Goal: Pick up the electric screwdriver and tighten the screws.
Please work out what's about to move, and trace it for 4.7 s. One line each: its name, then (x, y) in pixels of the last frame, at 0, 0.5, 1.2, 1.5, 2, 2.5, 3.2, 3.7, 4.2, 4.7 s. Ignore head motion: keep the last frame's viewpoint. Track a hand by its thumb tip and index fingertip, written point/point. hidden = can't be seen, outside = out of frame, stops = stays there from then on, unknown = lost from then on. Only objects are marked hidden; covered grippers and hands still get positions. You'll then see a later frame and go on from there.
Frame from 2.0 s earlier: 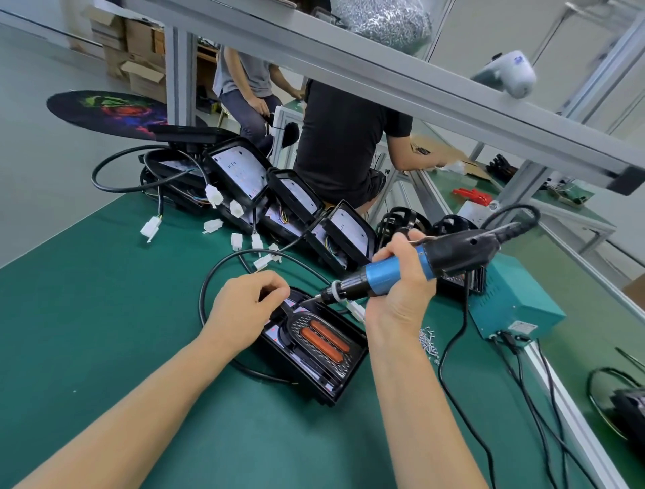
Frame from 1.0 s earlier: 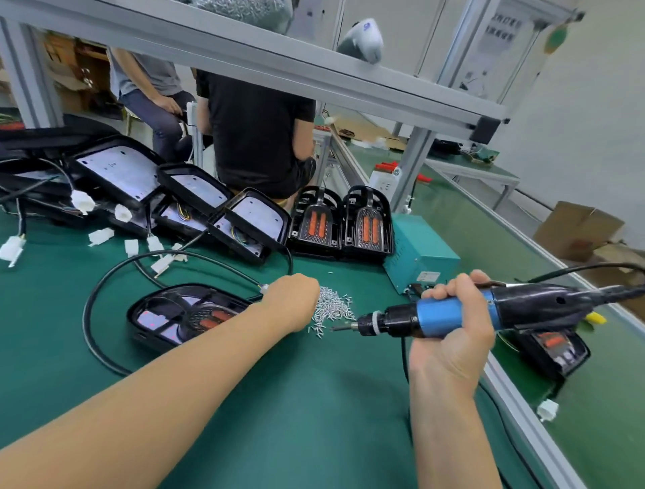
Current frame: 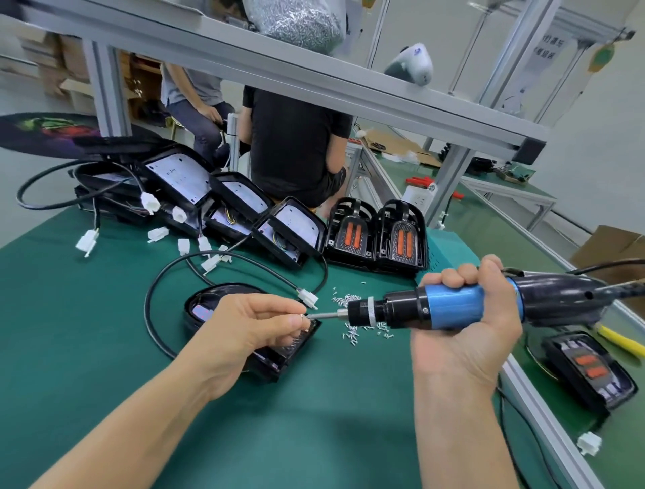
blue and black electric screwdriver: (469, 305) (441, 294) (376, 308) (373, 308) (376, 312) (468, 373) (507, 400) (506, 400) (515, 385) (441, 319)
small silver screw: (306, 317) (286, 319) (263, 360) (260, 361) hidden hidden hidden hidden hidden hidden
left hand: (301, 326)/(309, 313) (284, 328)/(289, 318) (246, 322)/(246, 331) (247, 322)/(248, 328) (246, 319)/(250, 327) (296, 299)/(303, 303) (331, 312)/(342, 319) (324, 306)/(332, 313) (301, 319)/(306, 328) (270, 342)/(269, 339)
right hand: (471, 261)/(488, 261) (439, 250)/(455, 251) (360, 277)/(379, 264) (355, 276)/(374, 274) (361, 278)/(381, 273) (474, 336)/(479, 347) (516, 364)/(526, 370) (512, 362)/(526, 369) (527, 344)/(533, 357) (448, 277)/(455, 281)

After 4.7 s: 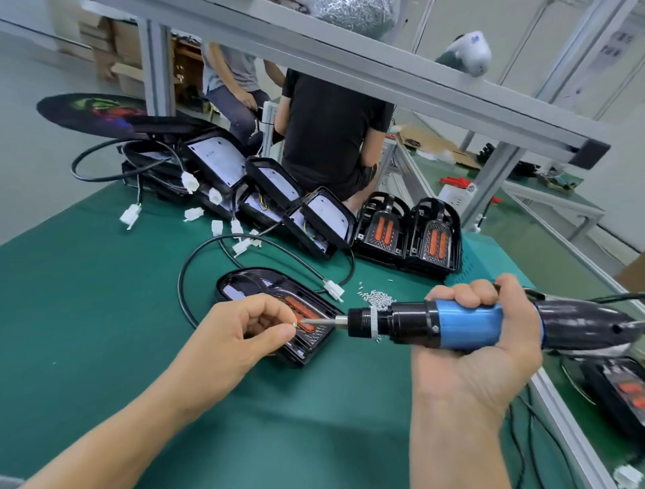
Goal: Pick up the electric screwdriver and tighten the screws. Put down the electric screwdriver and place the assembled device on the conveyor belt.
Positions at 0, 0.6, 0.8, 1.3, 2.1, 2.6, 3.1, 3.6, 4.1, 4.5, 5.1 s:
blue and black electric screwdriver: (484, 325) (426, 292) (416, 283) (341, 235) (302, 241) (470, 274) (503, 330) (475, 347) (487, 363) stops
assembled black lamp with orange strips and cable: (282, 313) (282, 313) (282, 313) (275, 314) (273, 316) (276, 316) (312, 327) (321, 328) (314, 326) (336, 286) (338, 275)
small silver screw: (296, 323) (269, 313) (264, 310) (230, 287) (222, 299) hidden hidden hidden hidden hidden hidden
left hand: (299, 328)/(299, 325) (267, 316)/(272, 316) (261, 312)/(263, 316) (218, 282)/(221, 285) (220, 285)/(222, 291) (192, 317)/(191, 317) (255, 302)/(260, 297) (258, 289)/(265, 284) (250, 291)/(260, 280) (229, 281)/(201, 255) (217, 265)/(229, 258)
right hand: (497, 281)/(503, 285) (433, 250)/(444, 251) (423, 243)/(435, 243) (341, 202)/(360, 199) (298, 212)/(312, 216) (450, 235)/(472, 235) (472, 330)/(501, 350) (450, 324)/(483, 344) (314, 316)/(320, 312) (345, 277)/(352, 288) (349, 271)/(354, 280)

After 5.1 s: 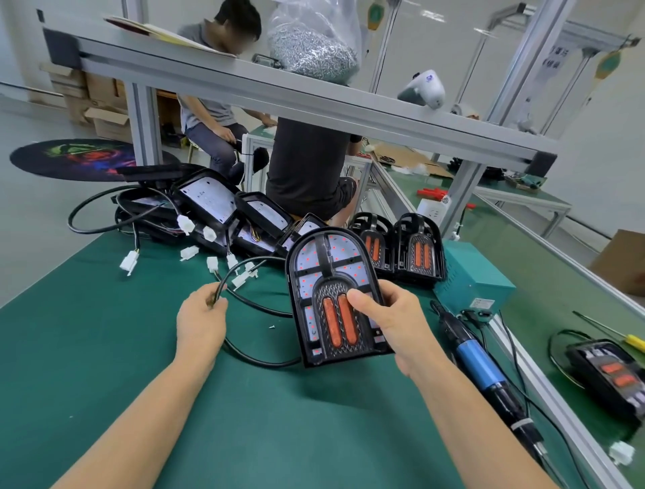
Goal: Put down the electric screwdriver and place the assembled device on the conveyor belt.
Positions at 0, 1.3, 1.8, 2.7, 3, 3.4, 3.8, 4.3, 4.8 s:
assembled black lamp with orange strips and cable: (336, 296) (350, 239) (368, 227) (439, 267) (488, 287) (570, 318) outside outside outside
left hand: (219, 300)/(230, 292) (261, 229)/(287, 222) (299, 196)/(329, 206) (398, 271)/(405, 264) (440, 288)/(445, 280) (517, 312)/(519, 307) (636, 366)/(625, 331) outside (633, 482)/outside
right hand: (345, 292)/(351, 299) (360, 238)/(345, 237) (376, 227)/(365, 230) (438, 289)/(474, 255) (464, 315)/(493, 272) (555, 337)/(576, 303) outside outside outside

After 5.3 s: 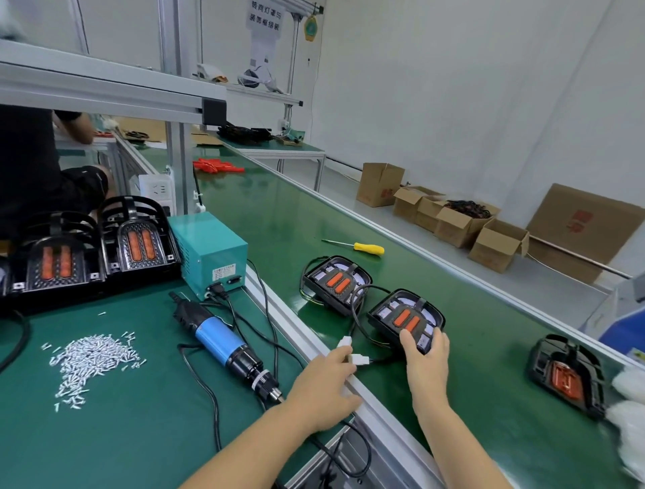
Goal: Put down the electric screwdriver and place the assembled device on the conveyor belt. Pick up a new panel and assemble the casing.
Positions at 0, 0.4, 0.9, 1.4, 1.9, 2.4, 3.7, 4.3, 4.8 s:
assembled black lamp with orange strips and cable: (406, 319) (395, 311) (382, 304) (379, 300) (382, 290) (243, 346) stops
left hand: (360, 391)/(357, 366) (345, 358)/(333, 324) (331, 347)/(321, 323) (323, 323)/(321, 285) (334, 319)/(326, 289) (267, 322)/(282, 278) outside outside outside
right hand: (404, 329)/(434, 324) (391, 323)/(420, 317) (376, 325)/(401, 314) (357, 324)/(328, 287) (350, 317)/(335, 278) (300, 307)/(297, 267) outside/(10, 438) outside/(2, 311) (9, 336)/(38, 318)

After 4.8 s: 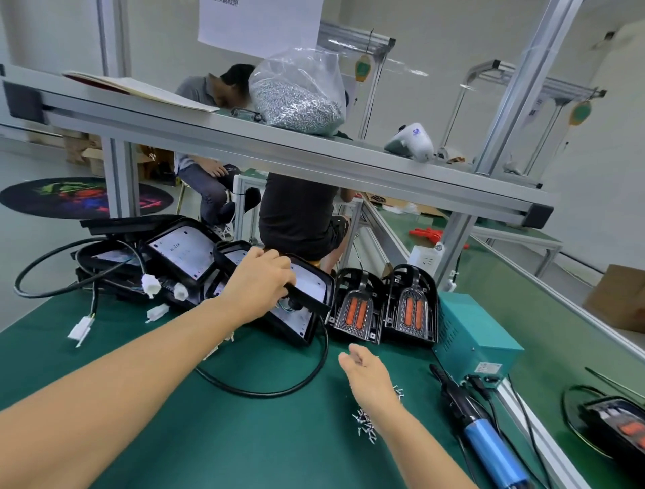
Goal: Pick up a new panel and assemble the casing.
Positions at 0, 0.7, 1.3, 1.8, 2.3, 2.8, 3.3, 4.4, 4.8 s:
black housing with white LED panel and cable: (302, 281) (265, 353) (252, 390) (263, 417) (266, 427) (270, 433) (271, 436) (261, 449) (256, 449)
black grille cover with orange strips: (356, 308) (348, 324) (342, 346) (342, 346) (342, 346) (341, 339) (351, 321) (281, 430) (278, 433)
left hand: (291, 285)/(297, 282) (228, 404)/(237, 403) (231, 461)/(237, 444) outside (229, 389)/(214, 377) (193, 408)/(214, 393) (197, 402)/(220, 383) (226, 361)/(249, 360) (227, 363)/(246, 355)
right hand: (342, 353)/(348, 343) (337, 361)/(331, 375) (276, 407)/(289, 381) (313, 408)/(296, 413) (311, 403)/(298, 381) (368, 339)/(375, 347) (381, 332)/(384, 345) (315, 382)/(314, 386) (310, 393)/(302, 371)

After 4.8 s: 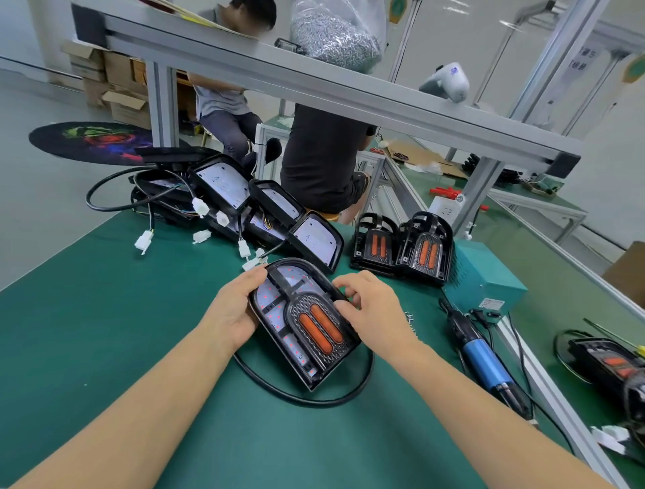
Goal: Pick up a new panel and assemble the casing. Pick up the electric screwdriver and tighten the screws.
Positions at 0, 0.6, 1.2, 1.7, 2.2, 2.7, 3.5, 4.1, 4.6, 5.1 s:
blue and black electric screwdriver: (486, 364) (486, 364) (486, 364) (492, 362) (489, 358) (494, 357) (524, 327) (545, 243) (502, 230) (497, 236)
small silver screw: hidden hidden hidden hidden hidden hidden (411, 305) (350, 288) (341, 289) (343, 292)
left hand: (268, 273)/(283, 270) (261, 274)/(275, 267) (270, 272)/(273, 266) (301, 264)/(308, 253) (415, 329)/(422, 331) (418, 331)/(419, 336) (406, 308)/(413, 301) (346, 290)/(353, 292) (337, 295)/(349, 291) (340, 296)/(348, 295)
right hand: (337, 301)/(331, 284) (330, 298)/(323, 305) (388, 304)/(383, 294) (473, 373)/(487, 367) (467, 365)/(481, 353) (468, 363)/(483, 355) (474, 324)/(486, 326) (507, 211)/(522, 209) (484, 200)/(501, 191) (478, 203)/(496, 196)

